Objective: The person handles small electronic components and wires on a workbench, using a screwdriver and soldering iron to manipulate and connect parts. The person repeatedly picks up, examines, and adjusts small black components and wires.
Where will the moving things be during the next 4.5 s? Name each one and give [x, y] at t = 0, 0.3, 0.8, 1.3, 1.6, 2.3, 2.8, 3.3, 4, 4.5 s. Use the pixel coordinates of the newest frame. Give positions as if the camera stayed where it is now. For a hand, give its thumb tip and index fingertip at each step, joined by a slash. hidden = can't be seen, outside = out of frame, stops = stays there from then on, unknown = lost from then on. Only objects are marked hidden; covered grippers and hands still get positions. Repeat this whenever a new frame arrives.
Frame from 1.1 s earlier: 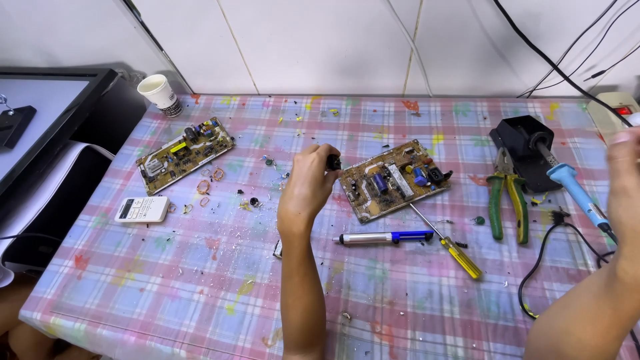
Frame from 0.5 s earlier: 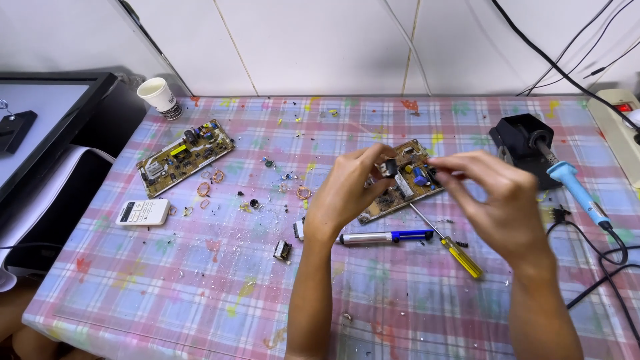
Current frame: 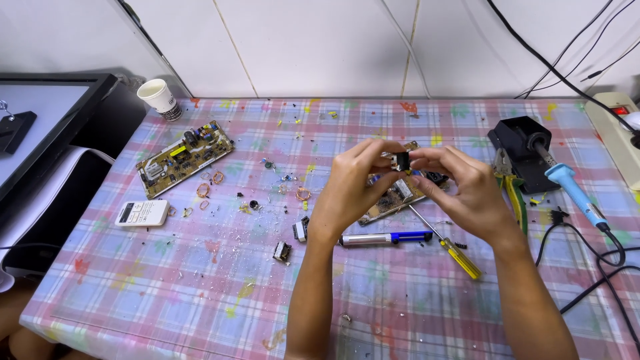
small black transformer with copper winding: [400, 161] [402, 159] [405, 159] [413, 159] [416, 156] [415, 152] [401, 142] [393, 138] [367, 131] [281, 125]
thin copper wire: hidden [417, 161] [421, 156] [426, 162] [428, 166] [431, 162] [421, 155] [419, 156] [419, 159] [433, 176]
left hand: [400, 174]/[404, 145] [401, 171]/[404, 143] [408, 171]/[412, 143] [405, 161]/[422, 151] [419, 159]/[430, 156] [418, 160]/[417, 137] [412, 146]/[399, 128] [406, 145]/[395, 125] [380, 139]/[373, 122] [299, 125]/[282, 116]
right hand: [414, 175]/[410, 153] [423, 164]/[420, 158] [428, 165]/[426, 143] [427, 166]/[428, 161] [427, 170]/[428, 169] [438, 169]/[437, 173] [428, 161]/[423, 148] [418, 176]/[424, 151] [502, 131]/[498, 131] [560, 113]/[563, 112]

